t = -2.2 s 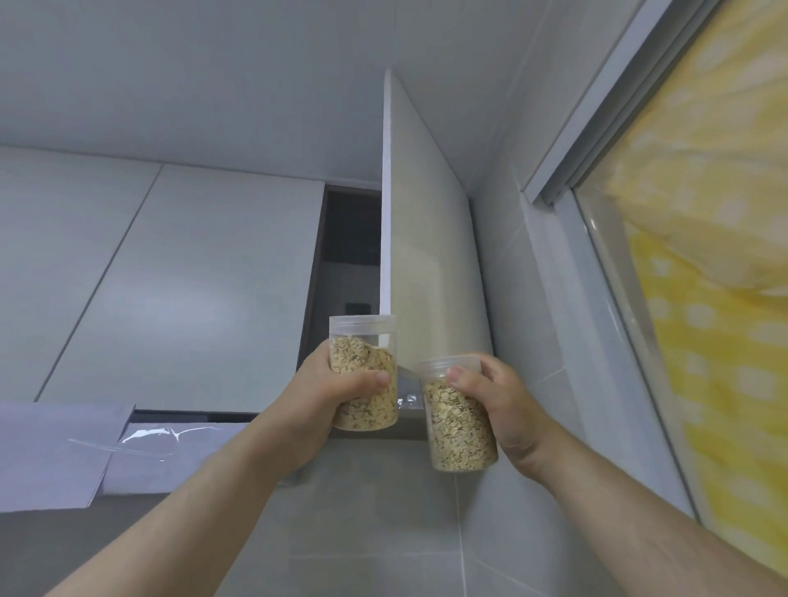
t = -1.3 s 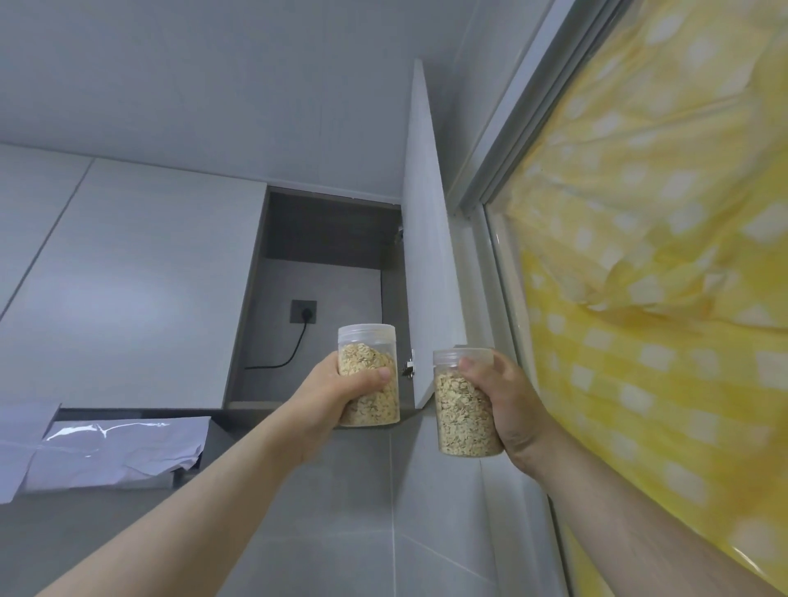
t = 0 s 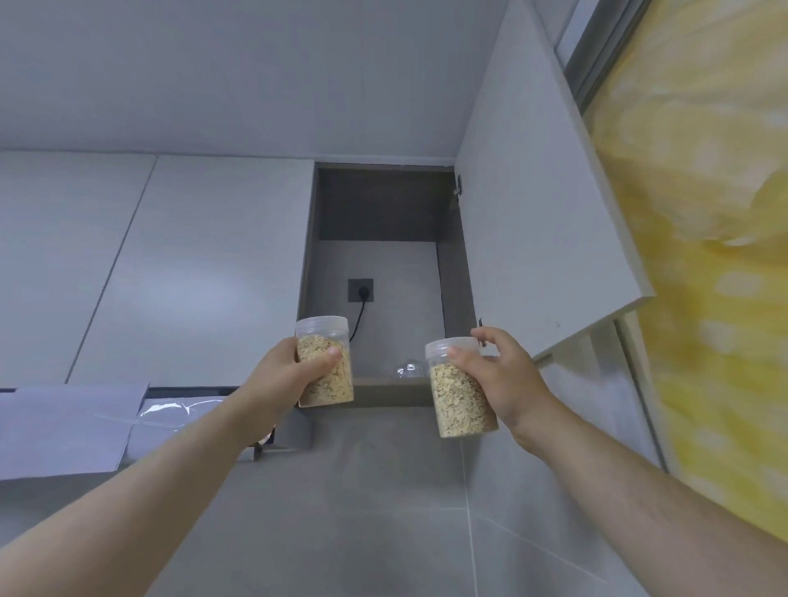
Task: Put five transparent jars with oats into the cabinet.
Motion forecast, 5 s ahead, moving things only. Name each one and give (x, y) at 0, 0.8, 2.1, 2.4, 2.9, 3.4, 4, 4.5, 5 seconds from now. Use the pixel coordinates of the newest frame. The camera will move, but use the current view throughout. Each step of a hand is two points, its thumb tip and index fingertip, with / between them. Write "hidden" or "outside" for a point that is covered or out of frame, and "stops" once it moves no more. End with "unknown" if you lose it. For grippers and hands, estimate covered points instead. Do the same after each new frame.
transparent jar of oats: (324, 362) (329, 353) (343, 357) (346, 358) (327, 360) (321, 360) stops
transparent jar of oats: (461, 388) (385, 351) (381, 353) (378, 354) (354, 355) (348, 356) stops
left hand: (341, 353)/(344, 356) (340, 339)/(330, 340) (350, 351)/(334, 328) (352, 360)/(350, 325) (337, 349)/(334, 334) (330, 349)/(330, 329) (322, 322)/(329, 325) (331, 346)/(329, 332) (329, 347)/(324, 319)
right hand: (449, 347)/(462, 334) (379, 326)/(389, 320) (378, 357)/(381, 326) (380, 361)/(379, 324) (361, 365)/(367, 329) (351, 364)/(356, 327) (347, 368)/(361, 329) (352, 371)/(359, 329) (368, 361)/(366, 357)

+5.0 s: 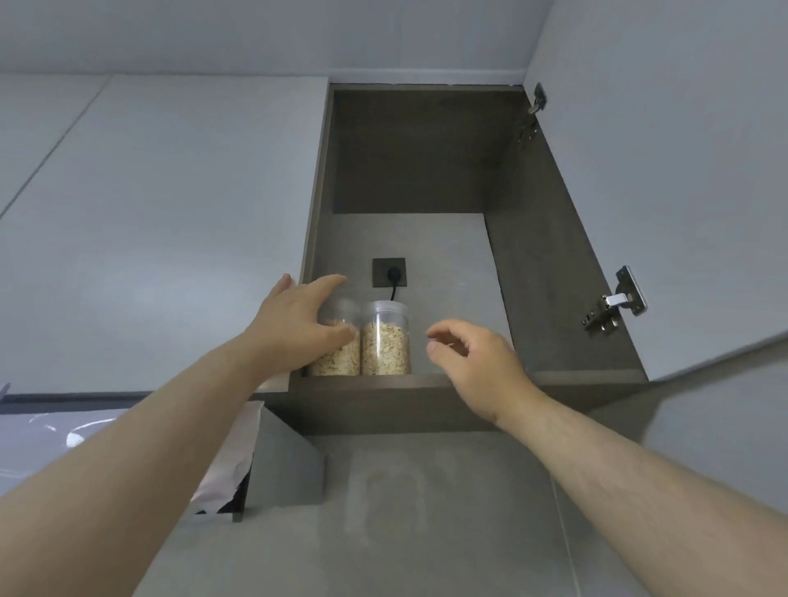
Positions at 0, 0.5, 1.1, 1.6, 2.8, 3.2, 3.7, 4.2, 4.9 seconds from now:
left hand: (355, 319)/(345, 274) (401, 433)/(414, 401) outside outside unknown
right hand: (430, 341)/(422, 336) (482, 484)/(459, 456) outside outside unknown

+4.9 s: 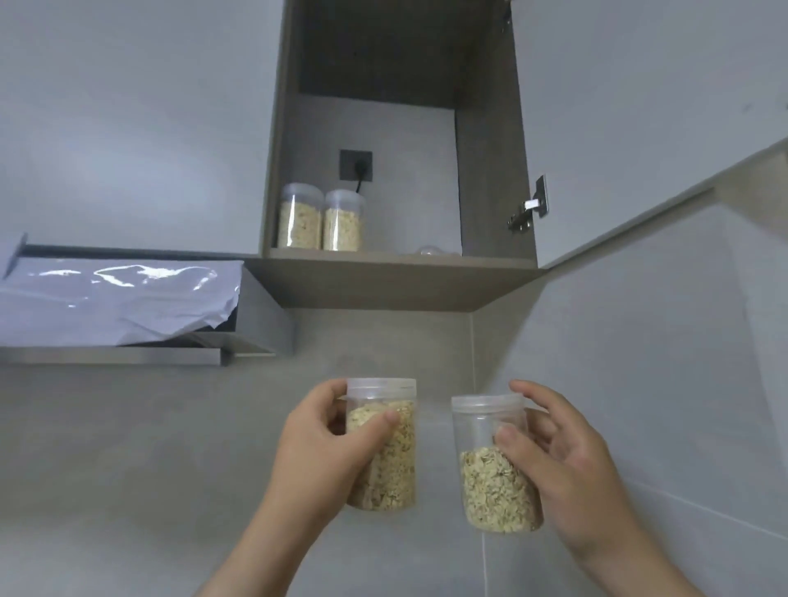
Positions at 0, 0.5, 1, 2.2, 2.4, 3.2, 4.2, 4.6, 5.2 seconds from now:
transparent jar of oats: (382, 444) (395, 250) (399, 200) (394, 222) (395, 221) (388, 227) stops
transparent jar of oats: (496, 463) (468, 276) (448, 202) (435, 225) (433, 225) (428, 228) stops
left hand: (396, 423)/(382, 394) (407, 229)/(392, 228) (416, 175)/(394, 184) (397, 213)/(379, 195) (395, 214)/(383, 177) (393, 222)/(378, 182) (386, 226)/(379, 202) (380, 279)/(367, 239) (425, 469)/(426, 437)
right hand: (501, 452)/(504, 384) (460, 253)/(476, 232) (441, 175)/(458, 161) (447, 226)/(452, 188) (445, 232)/(450, 190) (434, 237)/(441, 188) (428, 239)/(443, 195) (442, 287)/(450, 248) (496, 504)/(479, 475)

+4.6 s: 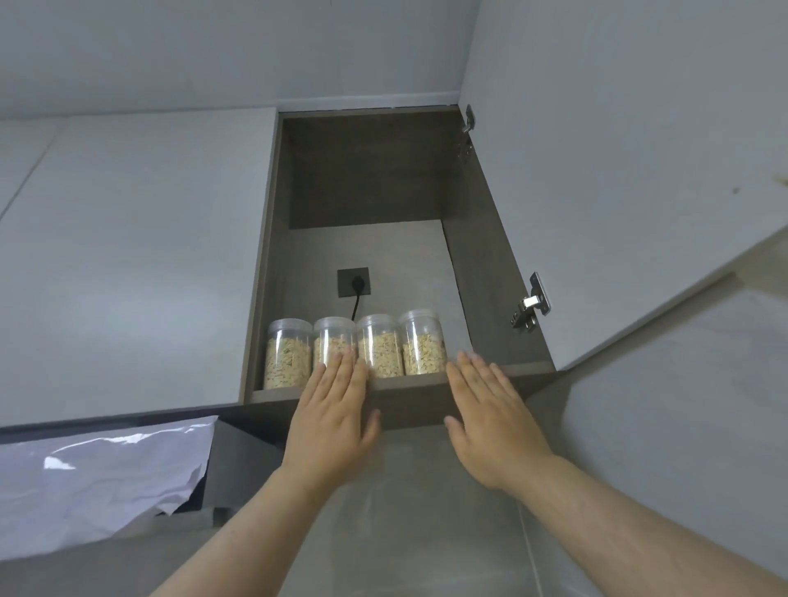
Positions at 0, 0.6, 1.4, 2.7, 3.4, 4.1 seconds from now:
transparent jar of oats: hidden hidden hidden outside outside (480, 386)
left hand: (375, 408)/(358, 362) outside outside outside outside (396, 390)/(393, 364)
right hand: (448, 409)/(450, 360) outside unknown

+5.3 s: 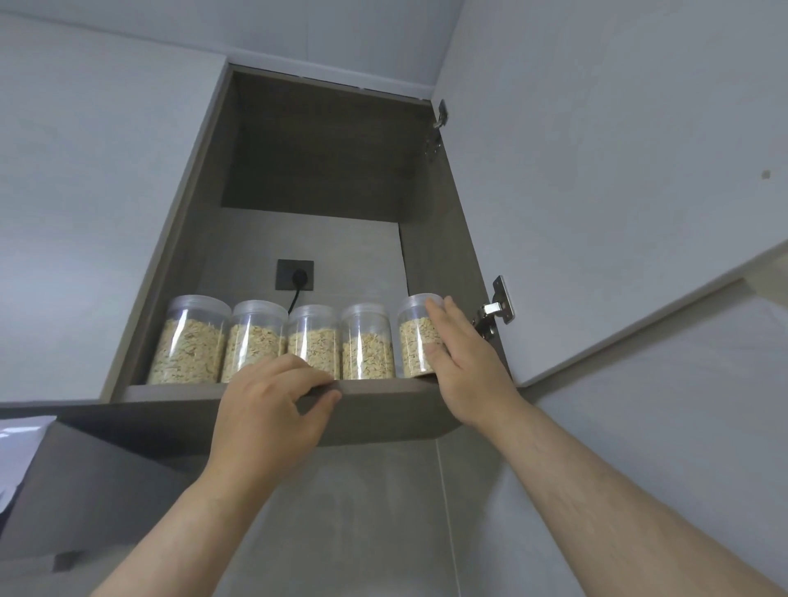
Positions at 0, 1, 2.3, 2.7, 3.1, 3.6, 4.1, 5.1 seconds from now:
white cabinet door: (609, 166) (609, 166) (609, 166) (609, 166) (609, 166) (588, 76) (530, 14) (363, 111)
left hand: (335, 388)/(331, 385) (334, 393)/(330, 389) (364, 509)/(385, 411) (607, 440)/(577, 294) unknown
right hand: (430, 339)/(425, 294) (416, 360)/(416, 320) (550, 453)/(498, 369) unknown

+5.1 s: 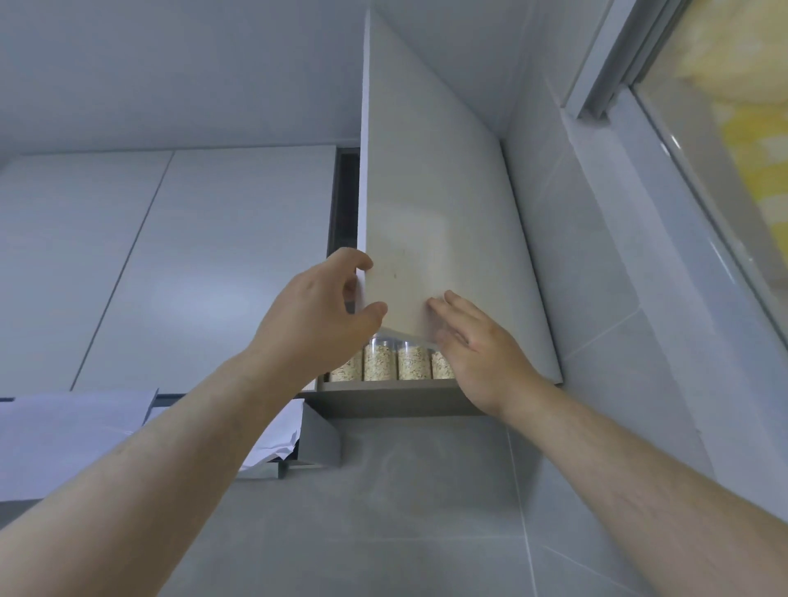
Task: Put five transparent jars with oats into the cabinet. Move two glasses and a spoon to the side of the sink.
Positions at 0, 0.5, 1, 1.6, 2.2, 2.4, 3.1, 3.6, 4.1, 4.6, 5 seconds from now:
white cabinet door: (437, 222) (408, 253) (403, 274) (417, 285) (421, 297) (422, 300) (416, 371) hidden hidden hidden hidden
left hand: (383, 300)/(370, 264) (328, 336)/(329, 306) (314, 354)/(321, 307) (314, 366)/(321, 333) (317, 373)/(327, 343) (319, 375)/(328, 344) (350, 450)/(360, 434) outside outside unknown
right hand: (439, 328)/(428, 296) (413, 351)/(405, 320) (411, 365)/(418, 325) (405, 375)/(413, 339) (405, 383)/(412, 348) (407, 383)/(414, 351) (423, 481)/(409, 475) outside outside unknown

